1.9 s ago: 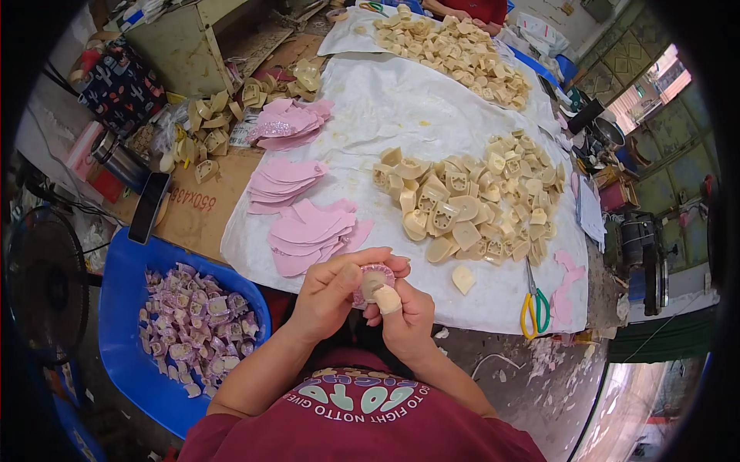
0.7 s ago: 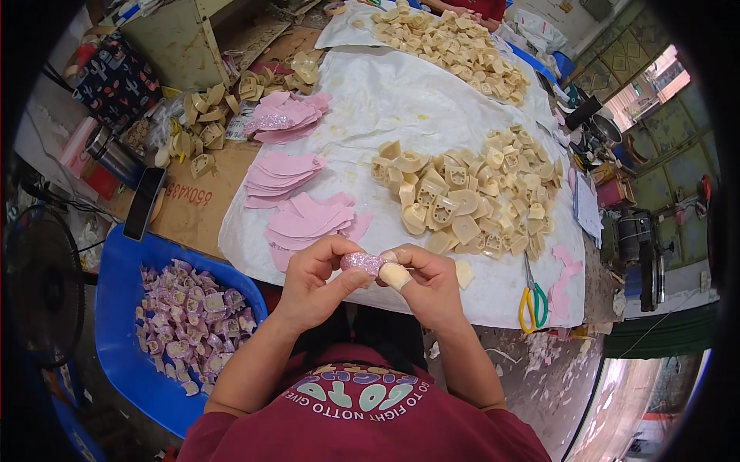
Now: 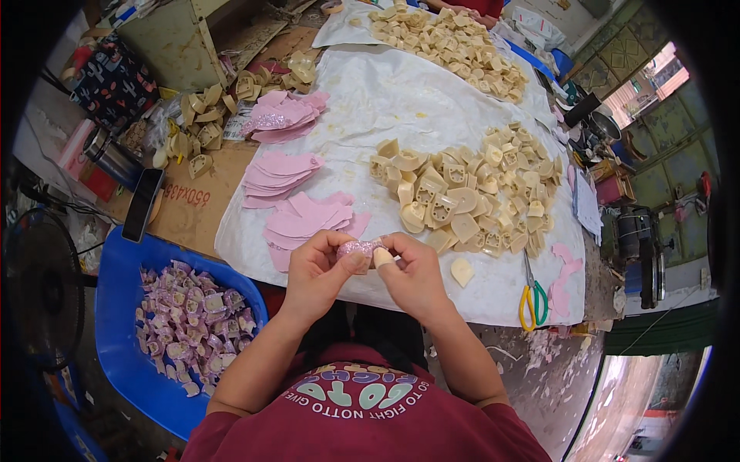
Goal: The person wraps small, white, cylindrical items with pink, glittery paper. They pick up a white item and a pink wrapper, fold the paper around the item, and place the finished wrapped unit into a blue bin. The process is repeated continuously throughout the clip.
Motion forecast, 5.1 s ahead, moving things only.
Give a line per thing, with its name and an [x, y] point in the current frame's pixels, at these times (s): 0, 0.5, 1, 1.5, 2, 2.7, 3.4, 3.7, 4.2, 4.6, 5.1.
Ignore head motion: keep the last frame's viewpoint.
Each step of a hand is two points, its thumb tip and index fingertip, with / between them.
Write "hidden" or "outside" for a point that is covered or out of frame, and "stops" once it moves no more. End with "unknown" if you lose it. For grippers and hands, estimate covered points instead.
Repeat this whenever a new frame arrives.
pink glitter-wrapped plastic piece: [357, 253] [360, 255] [364, 256] [199, 275] hidden hidden hidden hidden hidden hidden hidden
cream plastic piece: [461, 271] [461, 271] [461, 271] [461, 271] [461, 271] [461, 271] [461, 271] [461, 271] [461, 271] [436, 273] [323, 318]
pink glitter wrapper: hidden hidden hidden hidden hidden [318, 218] [283, 209] [329, 206] [362, 275] [356, 245] [369, 240]
left hand: [357, 253]/[357, 244] [344, 241]/[347, 244] [351, 242]/[350, 246] [192, 280]/[190, 264] [308, 274]/[302, 254] [325, 236]/[324, 234] [280, 219]/[297, 209] [319, 232]/[335, 225] [352, 247]/[364, 244] [331, 226]/[359, 222] [339, 232]/[359, 224]
right hand: [378, 255]/[374, 252] [368, 270]/[371, 261] [368, 266]/[369, 258] [334, 267]/[337, 246] [324, 219]/[326, 212] [336, 225]/[333, 224] [347, 231]/[339, 217] [335, 230]/[336, 221] [425, 283]/[427, 270] [432, 293]/[439, 269] [345, 320]/[334, 288]

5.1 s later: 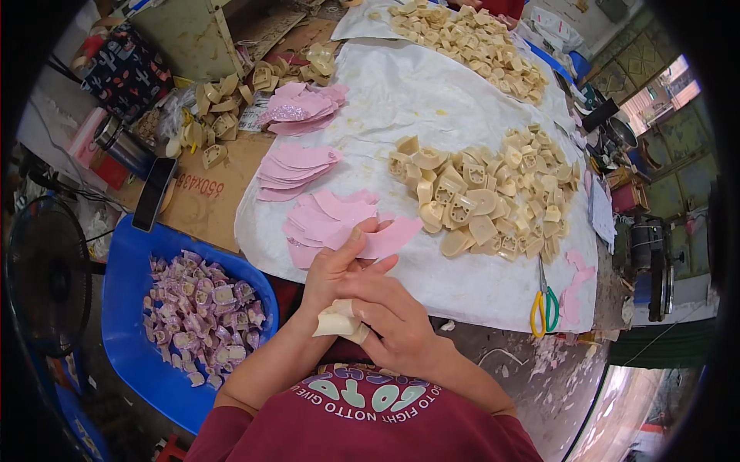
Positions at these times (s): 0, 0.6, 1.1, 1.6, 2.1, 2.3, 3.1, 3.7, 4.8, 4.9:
cream plastic piece: [335, 318] [389, 287] [385, 286] [388, 284] [388, 272] [384, 276] [386, 282] [390, 281] [398, 271] [394, 265]
pink glitter wrapper: [385, 239] [369, 259] [365, 259] [368, 259] [373, 256] [378, 262] [370, 288] [373, 290] [397, 255] [394, 252]
left hand: [356, 230]/[375, 222] [354, 254]/[379, 231] [353, 255]/[380, 235] [359, 254]/[387, 236] [365, 260]/[381, 255] [371, 266]/[384, 260] [382, 261]/[392, 246] [380, 274]/[384, 265] [385, 283]/[396, 278] [387, 279]/[394, 273]
right hand: [358, 319]/[348, 287] [397, 292]/[413, 274] [394, 295]/[407, 278] [396, 293]/[409, 279] [403, 290]/[408, 274] [402, 289]/[404, 279] [388, 290]/[397, 278] [389, 285]/[397, 275] [419, 270]/[404, 259] [409, 272]/[402, 255]

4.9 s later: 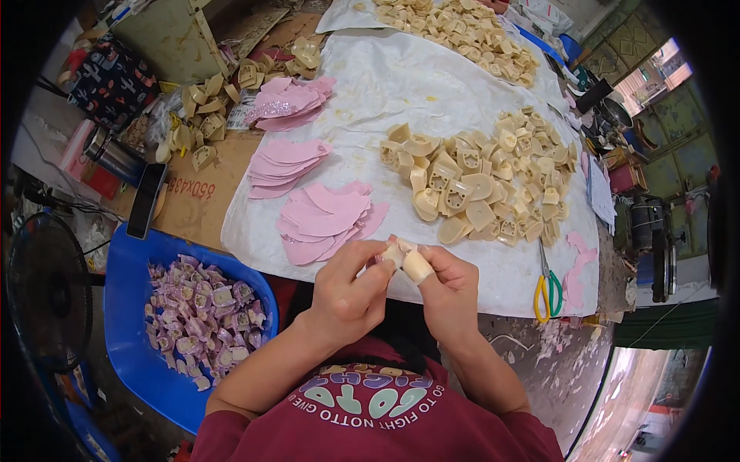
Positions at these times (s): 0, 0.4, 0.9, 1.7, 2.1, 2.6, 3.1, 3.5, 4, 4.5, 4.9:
cream plastic piece: [391, 256] [391, 255] [393, 273] [378, 257] [380, 265] [382, 257] [384, 267] [376, 274] [395, 291] [388, 262] [387, 248]
pink glitter wrapper: [390, 244] [388, 248] [386, 252] [364, 271] [385, 254] [370, 242] [376, 264] [374, 274] [387, 299] [380, 274] [382, 263]
left hand: [384, 272]/[391, 265] [378, 260]/[382, 252] [390, 260]/[383, 251] [356, 237]/[376, 219] [365, 240]/[375, 206] [377, 238]/[369, 200] [389, 291]/[362, 206] [391, 301]/[353, 205] [368, 297]/[391, 267] [381, 280]/[381, 246] [389, 264]/[373, 238]
right hand: [407, 263]/[398, 246] [396, 269]/[398, 246] [404, 264]/[401, 253] [400, 271]/[399, 244] [390, 261]/[374, 226] [375, 276]/[375, 229] [386, 276]/[372, 230] [402, 247]/[372, 235] [408, 274]/[399, 270] [408, 252]/[398, 234] [409, 235]/[392, 224]

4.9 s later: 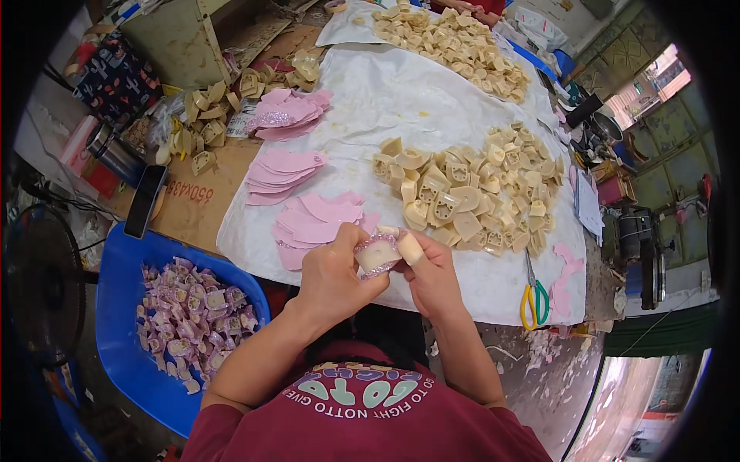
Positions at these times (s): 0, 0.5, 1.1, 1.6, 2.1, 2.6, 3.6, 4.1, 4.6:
cream plastic piece: [377, 254] [373, 248] [371, 256] [308, 277] hidden hidden hidden hidden hidden
pink glitter wrapper: [372, 268] [370, 260] [366, 252] [310, 277] hidden hidden hidden hidden hidden
pink glitter wrapper: hidden hidden hidden hidden hidden [361, 216] [394, 175] [427, 179] [433, 166]
clump of beige plastic pieces: hidden hidden hidden hidden hidden hidden [441, 217] [467, 205] [442, 220]
left hand: [379, 269]/[364, 244] [382, 259]/[362, 238] [348, 225]/[381, 234] [295, 253]/[311, 266] [299, 264]/[288, 221] [356, 248]/[331, 198] [383, 166]/[402, 172] [426, 176]/[441, 172] [423, 168]/[430, 192]
right hand: [399, 241]/[382, 231] [390, 244]/[383, 227] [374, 267]/[372, 228] [358, 271]/[348, 244] [336, 231]/[335, 217] [382, 235]/[385, 220] [450, 221]/[459, 194] [493, 215]/[483, 195] [442, 226]/[442, 202]

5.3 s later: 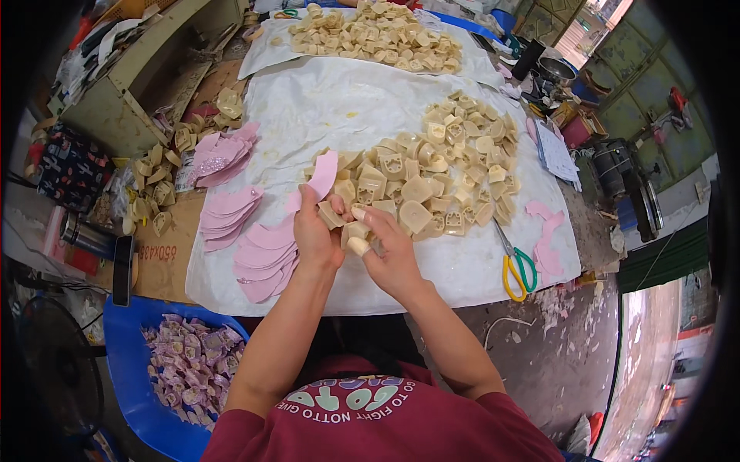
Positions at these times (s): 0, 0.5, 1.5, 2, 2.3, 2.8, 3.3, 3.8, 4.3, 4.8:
pink glitter wrapper: [319, 180] [291, 215] [303, 268] [281, 281] [282, 280] [292, 270] [300, 271] [307, 273] [313, 274] [318, 280]
cream plastic piece: [331, 215] [305, 245] [349, 244] [307, 305] [311, 305] [316, 281] [326, 278] [325, 290] [328, 279] [333, 276]
left hand: [298, 184]/[329, 208] [274, 219]/[307, 227] [283, 263]/[302, 246] [267, 282]/[293, 255] [268, 280]/[299, 256] [283, 282]/[296, 266] [317, 288]/[323, 278] [319, 289]/[324, 262] [312, 283]/[316, 274] [318, 292]/[318, 280]
right hand: [359, 244]/[359, 213] [364, 251]/[352, 215] [355, 259]/[350, 230] [323, 306]/[319, 289] [323, 306]/[320, 291] [340, 290]/[334, 274] [344, 291]/[337, 278] [346, 294]/[337, 282] [328, 288]/[334, 272] [340, 287]/[345, 271]

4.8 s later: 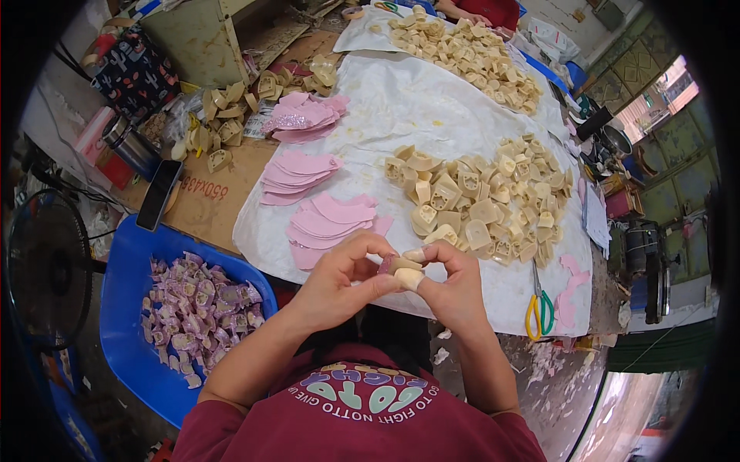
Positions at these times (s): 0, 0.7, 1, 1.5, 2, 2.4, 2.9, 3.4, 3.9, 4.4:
pink glitter wrapper: [387, 266] [420, 283] [401, 257] [394, 263] [402, 266] [387, 264] [382, 259] [367, 255] [381, 250] [363, 239]
cream plastic piece: [404, 266] [396, 292] [398, 273] [396, 270] [393, 284] [385, 275] [392, 266] [380, 266] [377, 265] [378, 254]
left hand: [386, 276]/[391, 265] [380, 304]/[387, 296] [381, 286]/[397, 280] [386, 276]/[390, 268] [394, 272]/[384, 267] [387, 272]/[378, 269] [386, 265]/[386, 247] [355, 246]/[372, 215] [372, 228]/[367, 189] [379, 232]/[368, 188]
right hand: [405, 278]/[412, 265] [436, 288]/[421, 278] [417, 289]/[407, 266] [400, 286]/[407, 265] [412, 282]/[409, 263] [404, 274]/[402, 266] [409, 265]/[409, 257] [396, 275]/[390, 232] [388, 253]/[372, 223] [371, 267]/[376, 218]

